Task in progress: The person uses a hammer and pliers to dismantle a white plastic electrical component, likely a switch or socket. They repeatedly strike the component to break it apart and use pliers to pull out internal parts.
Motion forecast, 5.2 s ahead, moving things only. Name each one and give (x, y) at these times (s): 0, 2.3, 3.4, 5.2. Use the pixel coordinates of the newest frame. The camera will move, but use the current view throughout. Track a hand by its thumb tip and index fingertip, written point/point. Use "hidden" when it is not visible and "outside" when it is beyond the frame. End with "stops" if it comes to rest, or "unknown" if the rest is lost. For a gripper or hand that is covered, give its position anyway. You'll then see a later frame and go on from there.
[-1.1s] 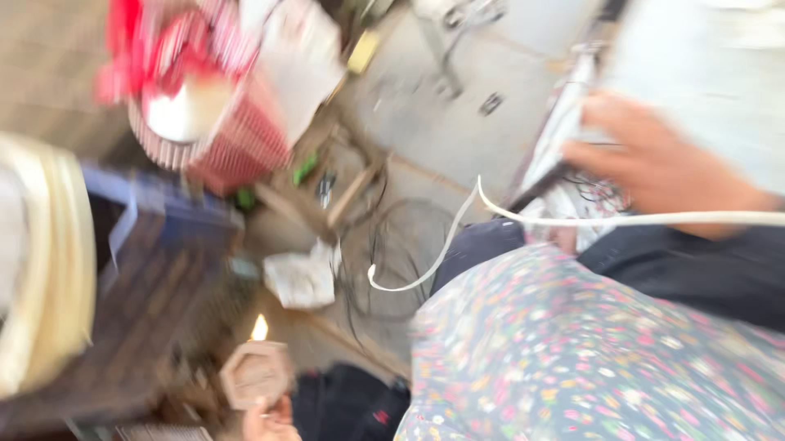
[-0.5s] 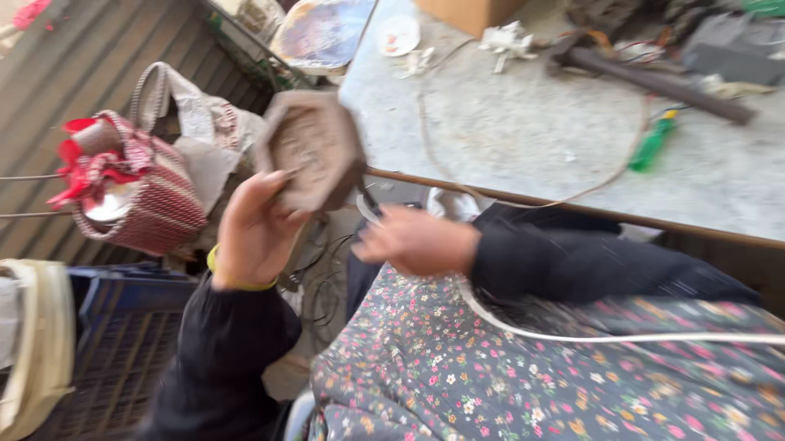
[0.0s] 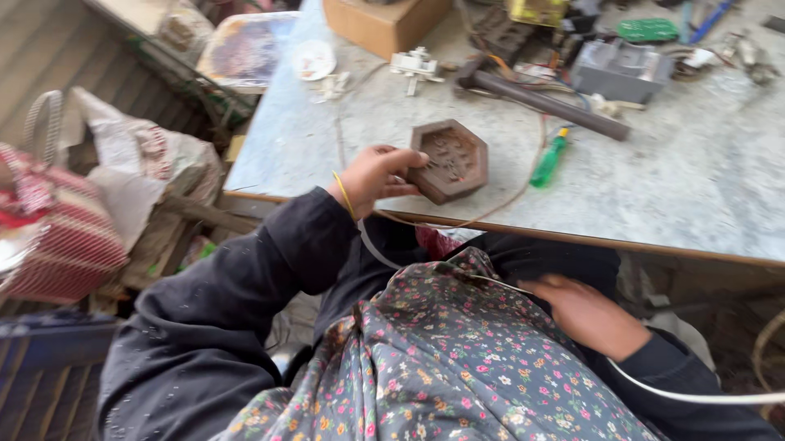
rusty hexagonal iron weight: (448, 160) (466, 116) stops
white cable: (613, 365) (520, 401) outside hidden
right hand: (556, 314)/(517, 286) (723, 322)/(704, 319) outside unknown

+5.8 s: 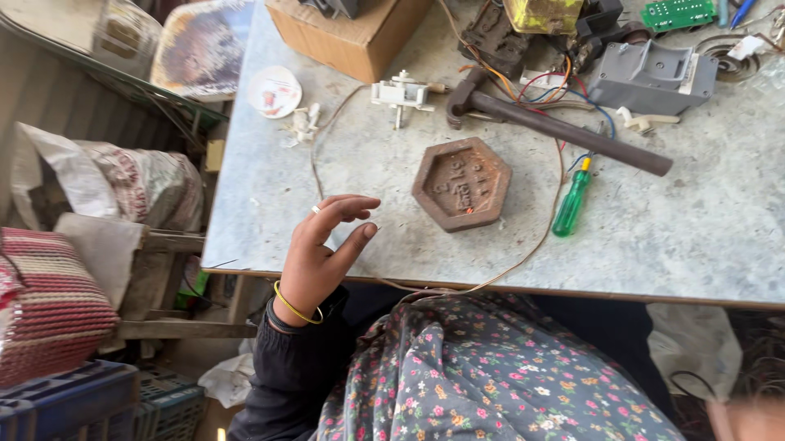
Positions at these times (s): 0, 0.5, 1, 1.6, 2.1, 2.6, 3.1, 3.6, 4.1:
rusty hexagonal iron weight: (461, 184) (461, 184) (444, 169) (427, 156) stops
white plastic timer switch: (400, 94) (400, 94) (390, 91) (392, 98) (392, 117) (410, 127) stops
claw hammer: (546, 125) (546, 125) (546, 125) (500, 107) (542, 43) (615, 91) (672, 85) (548, 94) (515, 127)
left hand: (373, 227)/(372, 201) (353, 164)/(335, 115) (390, 109)/(378, 70) (398, 123)/(375, 81) (387, 145)/(381, 81) (404, 162)/(387, 107) (407, 159)/(383, 104) stops

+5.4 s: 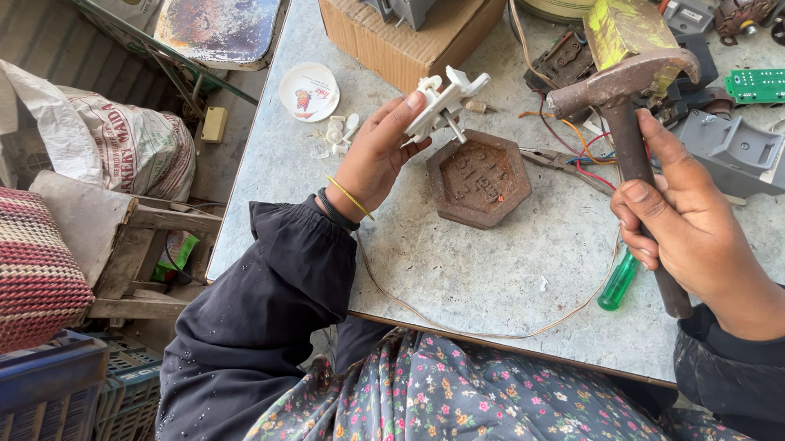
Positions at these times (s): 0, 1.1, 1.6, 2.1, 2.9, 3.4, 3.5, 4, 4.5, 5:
white plastic timer switch: (442, 104) (479, 151) (483, 148) (486, 145) (457, 111) (484, 104) (486, 103) (495, 116) (493, 127) (498, 122)
claw hammer: (634, 165) (604, 163) (752, 166) (555, 155) (663, 154) (648, 162) (642, 161) (594, 161) (575, 146) (606, 120)
left hand: (407, 100)/(433, 103) (474, 178)/(465, 116) (475, 181)/(467, 120) (480, 174)/(477, 112) (457, 133)/(443, 85) (488, 129)/(473, 74) (490, 128)/(477, 74) (494, 142)/(489, 82) (487, 149)/(488, 94) (491, 148)/(491, 89)
right hand: (630, 198)/(635, 121) (611, 217)/(624, 150) (628, 211)/(650, 139) (601, 228)/(596, 160) (645, 207)/(692, 131) (630, 209)/(665, 131) (623, 205)/(657, 127) (587, 201)/(603, 133) (586, 195)/(601, 131) (610, 181)/(626, 110)

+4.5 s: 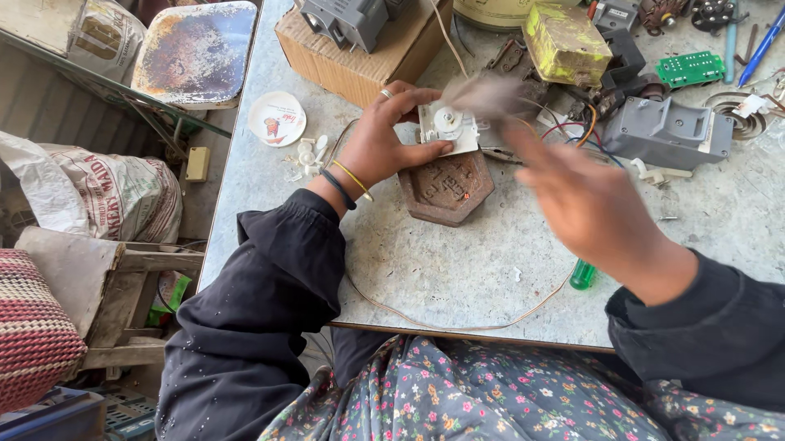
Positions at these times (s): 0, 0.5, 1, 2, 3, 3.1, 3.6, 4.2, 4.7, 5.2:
white plastic timer switch: (449, 126) (452, 121) (451, 120) (456, 118) (403, 94) (402, 96) (412, 116) (433, 117) stops
claw hammer: (515, 132) (538, 105) (630, 105) (623, 77) (565, 177) (559, 183) (518, 196) (513, 188) stops
left hand: (447, 147)/(441, 96) (450, 146)/(442, 91) (446, 146)/(438, 92) (453, 144)/(445, 85) (370, 99)/(407, 83) (368, 96)/(414, 87) (379, 94)/(440, 95) (400, 110)/(437, 98) (385, 101)/(446, 111) (394, 104)/(447, 108)
right hand: (535, 177)/(532, 115) (553, 161)/(550, 93) (567, 162)/(580, 86) (574, 148)/(593, 59) (564, 207)/(572, 135) (557, 213)/(560, 144) (546, 227)/(520, 174) (533, 209)/(518, 169) (531, 215)/(515, 169) (532, 218)/(514, 171)

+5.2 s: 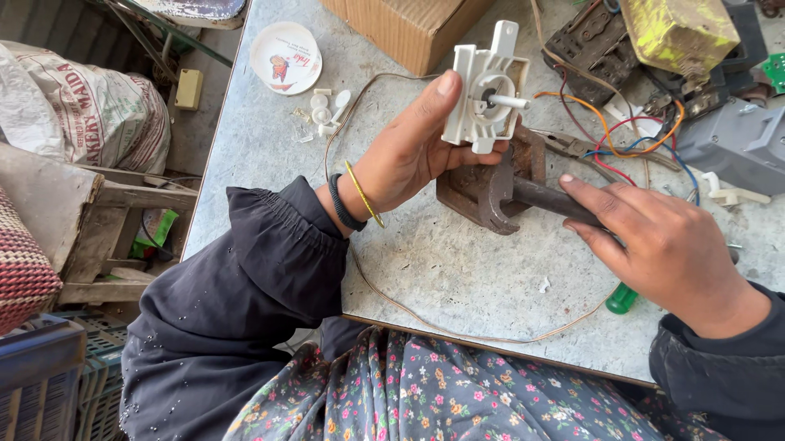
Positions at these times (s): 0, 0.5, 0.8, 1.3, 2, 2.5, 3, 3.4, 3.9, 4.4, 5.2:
white plastic timer switch: (486, 96) (492, 100) (483, 101) (481, 99) (462, 69) (485, 98) (478, 98) (490, 111) (488, 113) (490, 94) (490, 99)
claw hammer: (558, 202) (561, 205) (560, 205) (559, 204) (558, 203) (561, 205) (551, 206) (622, 171) (674, 143) (577, 186) (568, 199)
left hand: (444, 78)/(505, 92) (449, 93)/(494, 69) (434, 79)/(507, 91) (430, 79)/(499, 100) (474, 126)/(451, 31) (489, 143)/(491, 54) (476, 137)/(475, 60) (486, 145)/(484, 68) (487, 142)/(482, 70) (481, 137)/(495, 46) (479, 142)/(492, 44)
right hand: (574, 236)/(567, 180) (576, 238)/(570, 182) (575, 237)/(569, 182) (572, 238)/(568, 185) (572, 237)/(569, 182) (572, 235)/(575, 180) (596, 243)/(593, 195) (631, 215)/(661, 153) (658, 195)/(698, 132) (590, 233)/(601, 170) (573, 241)/(584, 170)

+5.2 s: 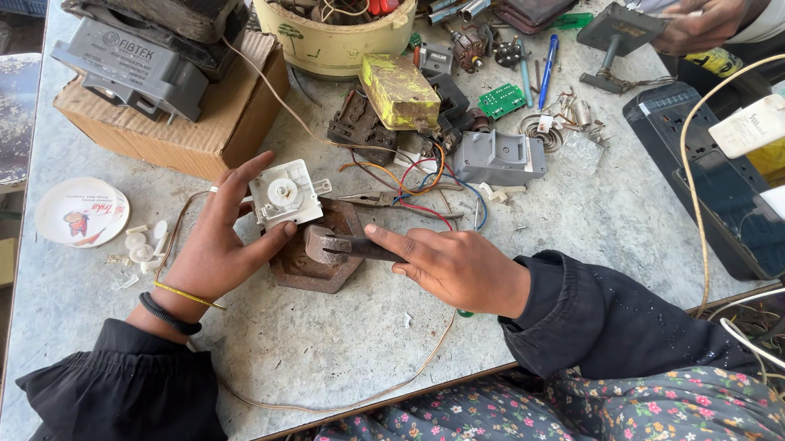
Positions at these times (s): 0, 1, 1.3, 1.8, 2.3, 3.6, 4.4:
claw hammer: (374, 249) (370, 258) (370, 266) (371, 268) (365, 261) (386, 187) (398, 182)
green-handled screwdriver: (465, 312) (465, 312) hidden hidden hidden (408, 298) (407, 276)
left hand: (292, 230)/(268, 155) (298, 233)/(270, 160) (294, 225)/(270, 165) (296, 229)/(272, 169) (294, 228)/(270, 170) (301, 229)/(270, 177) (296, 240)/(265, 185)
right hand: (397, 278)/(370, 225) (397, 283)/(368, 235) (399, 287)/(365, 243) (399, 287)/(367, 244) (406, 284)/(375, 238) (430, 223)/(416, 175) (428, 212)/(399, 174)

